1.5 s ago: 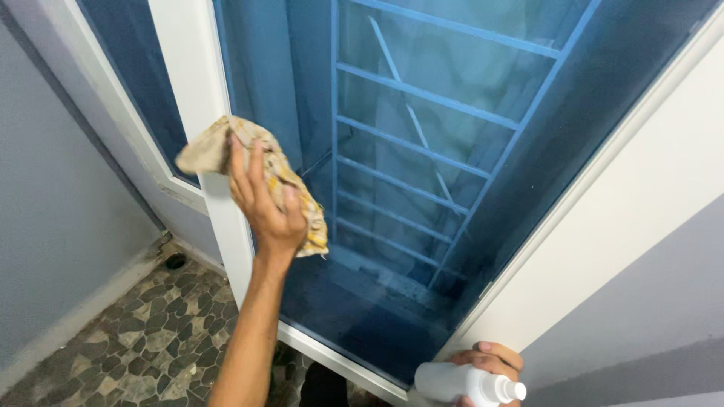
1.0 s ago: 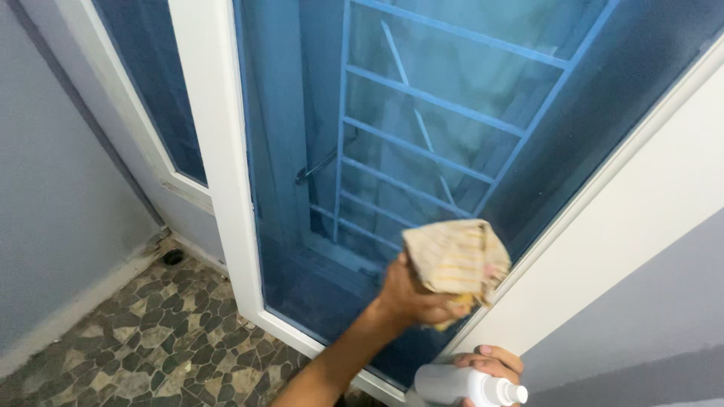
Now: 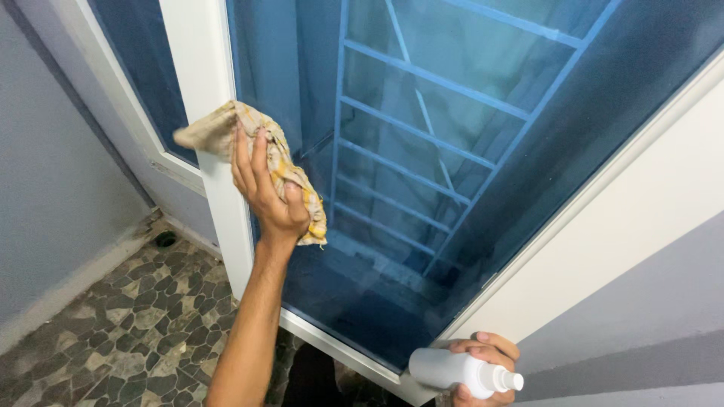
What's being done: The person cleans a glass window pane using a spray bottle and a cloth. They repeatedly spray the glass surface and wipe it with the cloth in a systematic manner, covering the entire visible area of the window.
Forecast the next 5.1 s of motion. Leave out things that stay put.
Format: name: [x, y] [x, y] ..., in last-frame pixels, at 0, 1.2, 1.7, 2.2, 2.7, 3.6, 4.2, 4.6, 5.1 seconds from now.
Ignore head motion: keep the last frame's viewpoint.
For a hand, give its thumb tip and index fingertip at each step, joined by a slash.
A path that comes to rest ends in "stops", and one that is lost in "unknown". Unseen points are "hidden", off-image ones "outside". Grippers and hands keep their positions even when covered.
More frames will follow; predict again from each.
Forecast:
beige cloth with yellow checks: [258, 156] [454, 164] [475, 125] [243, 102] [446, 195] [257, 119] [254, 134] [482, 215] [258, 166]
white spray bottle: [459, 371] [459, 369] [458, 370] [446, 362] [426, 357] [419, 351] [436, 360] [436, 367] [435, 365]
left hand: [308, 186]/[281, 139] [445, 220]/[450, 180] [485, 208]/[498, 167] [298, 132]/[273, 78] [442, 241]/[454, 206] [303, 155]/[271, 105] [299, 176]/[282, 129] [480, 260]/[497, 236] [302, 198]/[276, 157]
right hand: [456, 373]/[475, 348] [455, 381]/[474, 348] [453, 381]/[471, 349] [433, 361]/[452, 340] [411, 363]/[432, 333] [427, 344]/[438, 353] [420, 378]/[443, 347] [421, 388]/[443, 354] [418, 392]/[440, 354]

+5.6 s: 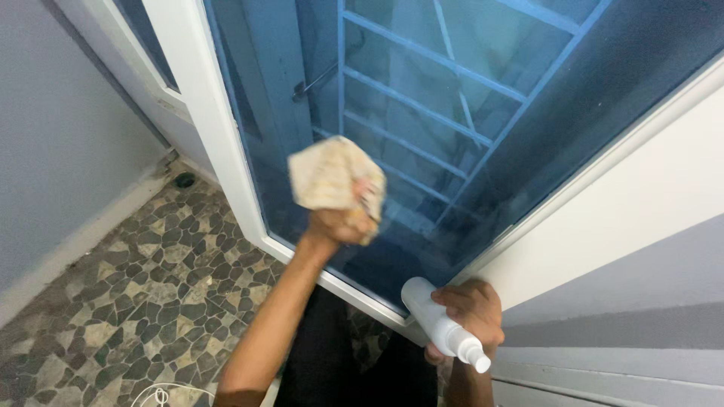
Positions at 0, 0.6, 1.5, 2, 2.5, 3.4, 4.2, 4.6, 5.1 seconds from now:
beige cloth with yellow checks: [337, 181] [395, 233] [304, 140] [389, 192] [239, 97] [326, 149] [394, 186] [263, 102] [416, 215]
left hand: [350, 202]/[342, 160] [420, 250]/[423, 230] [351, 177]/[338, 144] [412, 223]/[414, 190] [292, 144]/[269, 98] [386, 198]/[379, 168] [407, 217]/[401, 178] [318, 148]/[299, 108] [407, 231]/[414, 190]
right hand: [426, 348]/[451, 314] [447, 363]/[477, 321] [450, 369]/[477, 325] [450, 375]/[473, 325] [441, 367]/[464, 318] [432, 362]/[453, 319] [436, 369]/[459, 322] stops

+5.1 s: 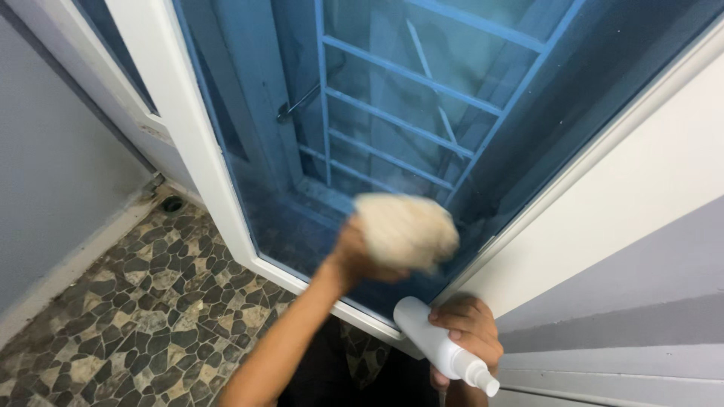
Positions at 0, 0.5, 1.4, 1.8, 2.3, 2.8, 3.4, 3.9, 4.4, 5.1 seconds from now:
beige cloth with yellow checks: [405, 230] [363, 207] [393, 234] [247, 128] [265, 155] [441, 250] [398, 224] [224, 141] [348, 179] [399, 205]
left hand: [397, 246]/[401, 206] [401, 249]/[399, 216] [373, 232]/[372, 192] [303, 163]/[278, 123] [312, 187]/[303, 159] [400, 248]/[405, 213] [394, 240]/[392, 195] [279, 185]/[254, 141] [360, 205]/[358, 167] [408, 232]/[413, 201]

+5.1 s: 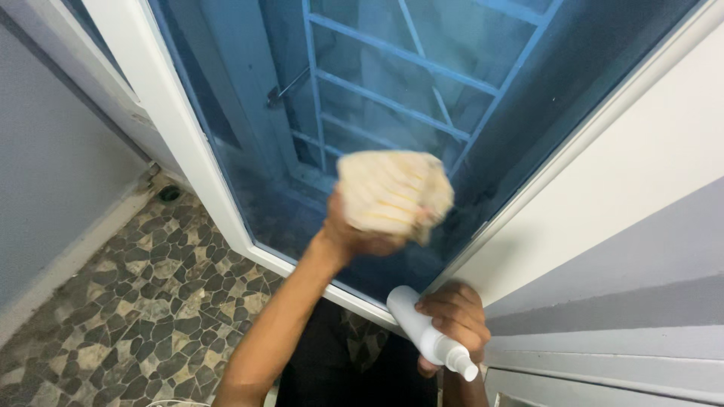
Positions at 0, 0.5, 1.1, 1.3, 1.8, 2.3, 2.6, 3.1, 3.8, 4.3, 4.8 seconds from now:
beige cloth with yellow checks: [393, 193] [379, 168] [215, 87] [454, 201] [193, 94] [300, 150] [274, 113] [226, 115] [464, 222] [270, 140] [249, 144]
white spray bottle: [428, 329] [428, 334] [427, 330] [428, 334] [420, 326] [448, 328] [443, 339] [460, 341] [486, 330] [480, 330] [469, 324]
left hand: [403, 221]/[407, 189] [386, 199]/[406, 181] [290, 147]/[287, 104] [443, 221]/[456, 206] [261, 143]/[240, 91] [329, 188]/[323, 151] [334, 158]/[336, 125] [270, 150]/[259, 113] [457, 258]/[478, 226] [329, 195]/[297, 163] [294, 185]/[268, 146]
right hand: [422, 365]/[438, 318] [423, 370]/[439, 321] [420, 366]/[438, 321] [417, 358]/[439, 320] [411, 356]/[430, 315] [465, 342]/[519, 300] [479, 335]/[526, 296] [459, 327]/[518, 322] [493, 313]/[555, 327] [486, 317]/[561, 329] [459, 307]/[519, 316]

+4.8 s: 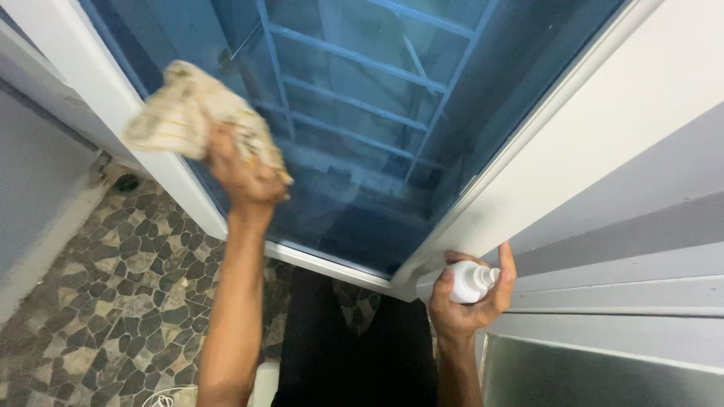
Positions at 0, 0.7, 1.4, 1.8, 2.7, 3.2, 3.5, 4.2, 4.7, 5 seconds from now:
beige cloth with yellow checks: [204, 119] [236, 132] [151, 97] [406, 192] [201, 86] [436, 190] [154, 70] [320, 135] [295, 122] [309, 152]
white spray bottle: [462, 283] [409, 282] [409, 289] [408, 284] stops
left hand: [264, 161]/[226, 119] [294, 162]/[287, 144] [235, 129]/[192, 94] [411, 209]/[413, 184] [264, 132]/[233, 91] [436, 216]/[435, 200] [237, 124]/[191, 75] [347, 167]/[330, 131] [354, 171]/[342, 143] [335, 178]/[319, 150]
right hand: [450, 267]/[511, 269] [406, 290]/[426, 282] [403, 297]/[443, 291] [407, 299]/[451, 292] [402, 295]/[440, 291] [402, 295]/[439, 292] stops

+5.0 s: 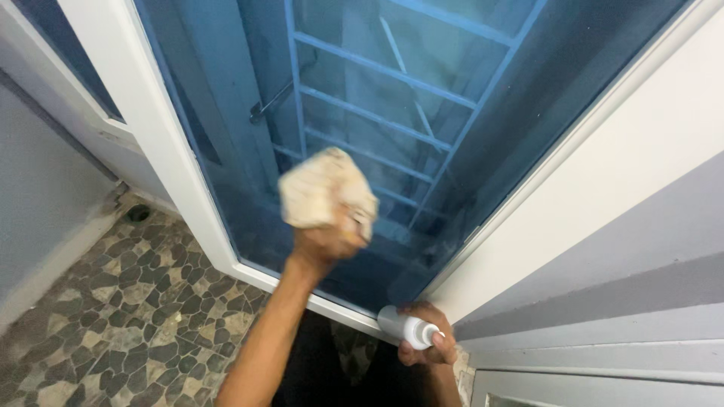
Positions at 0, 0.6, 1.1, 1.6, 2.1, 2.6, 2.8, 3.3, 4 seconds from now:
beige cloth with yellow checks: [328, 194] [450, 224] [202, 98] [276, 112] [457, 203] [165, 98] [303, 143] [179, 115] [235, 134]
left hand: [349, 220]/[337, 193] [444, 245]/[444, 218] [281, 148]/[243, 106] [320, 167]/[296, 119] [445, 240]/[453, 214] [243, 149]/[207, 109] [360, 197]/[350, 180] [251, 158]/[220, 119] [287, 181]/[255, 138]
right hand: [403, 338]/[439, 335] [401, 338]/[434, 335] [396, 336]/[428, 331] [396, 338]/[429, 331] [396, 336]/[428, 334] [396, 338]/[425, 330] stops

